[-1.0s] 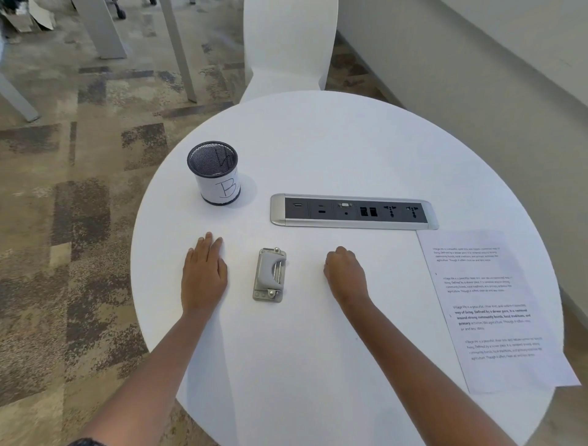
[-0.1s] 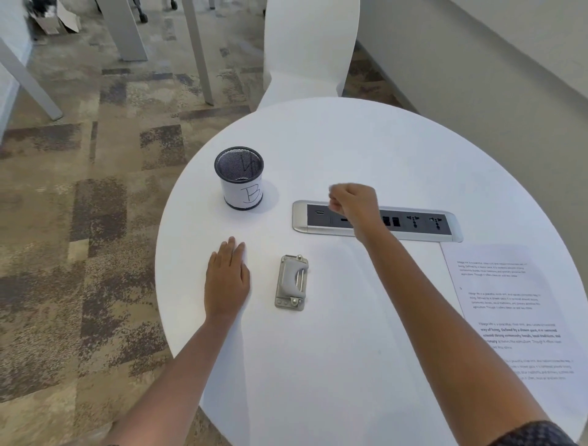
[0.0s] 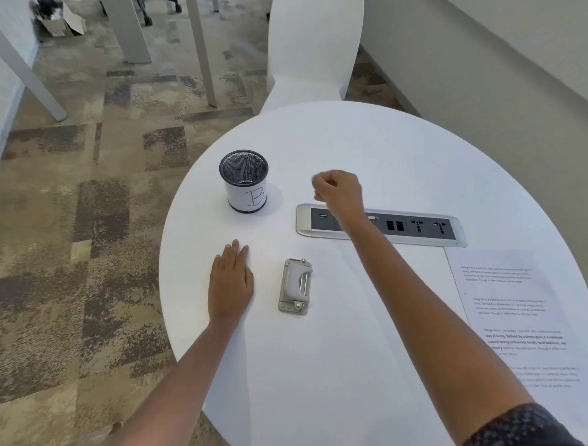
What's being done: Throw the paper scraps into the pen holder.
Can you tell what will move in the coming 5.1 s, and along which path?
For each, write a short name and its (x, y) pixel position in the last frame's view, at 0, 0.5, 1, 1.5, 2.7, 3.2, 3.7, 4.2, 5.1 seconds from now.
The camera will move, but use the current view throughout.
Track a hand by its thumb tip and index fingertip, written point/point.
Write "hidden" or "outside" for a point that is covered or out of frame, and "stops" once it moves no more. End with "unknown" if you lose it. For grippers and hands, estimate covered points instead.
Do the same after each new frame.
tiny white paper scrap: (314, 179) (257, 158) hidden hidden hidden hidden hidden hidden hidden
tiny white paper scrap: hidden hidden hidden hidden hidden (361, 301) (320, 213) (245, 180) hidden
left hand: (242, 270)/(242, 255) (241, 272)/(242, 254) (239, 273)/(241, 253) (239, 272)/(240, 255) (244, 285)/(244, 264) (242, 285)/(244, 265) (243, 285)/(244, 264) (245, 288)/(245, 265) (251, 296)/(248, 272)
right hand: (317, 182)/(319, 191) (266, 157)/(260, 164) (331, 226)/(325, 229) (372, 279)/(359, 274) (372, 314)/(359, 318) (370, 303)/(367, 310) (320, 214)/(320, 226) (263, 154)/(262, 161) (372, 274)/(366, 276)

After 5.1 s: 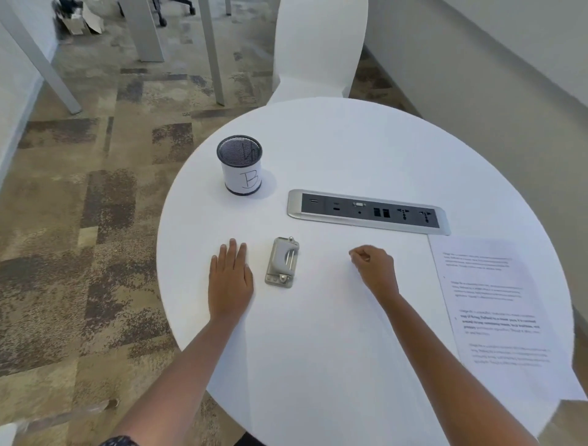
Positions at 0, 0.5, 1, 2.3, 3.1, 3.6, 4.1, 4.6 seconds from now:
tiny white paper scrap: hidden hidden (364, 329) (280, 171) (245, 145) hidden hidden hidden
left hand: (242, 270)/(240, 249) (264, 306)/(257, 282) (273, 327)/(263, 301) (240, 268)/(239, 253) (243, 269)/(242, 244) (241, 260)/(241, 245) (267, 305)/(256, 294) (336, 344)/(320, 328)
right hand: (356, 254)/(351, 257) (383, 326)/(374, 315) (369, 330)/(364, 326) (281, 173)/(281, 177) (253, 147)/(250, 153) (312, 217)/(309, 219) (381, 307)/(375, 299) (405, 329)/(402, 305)

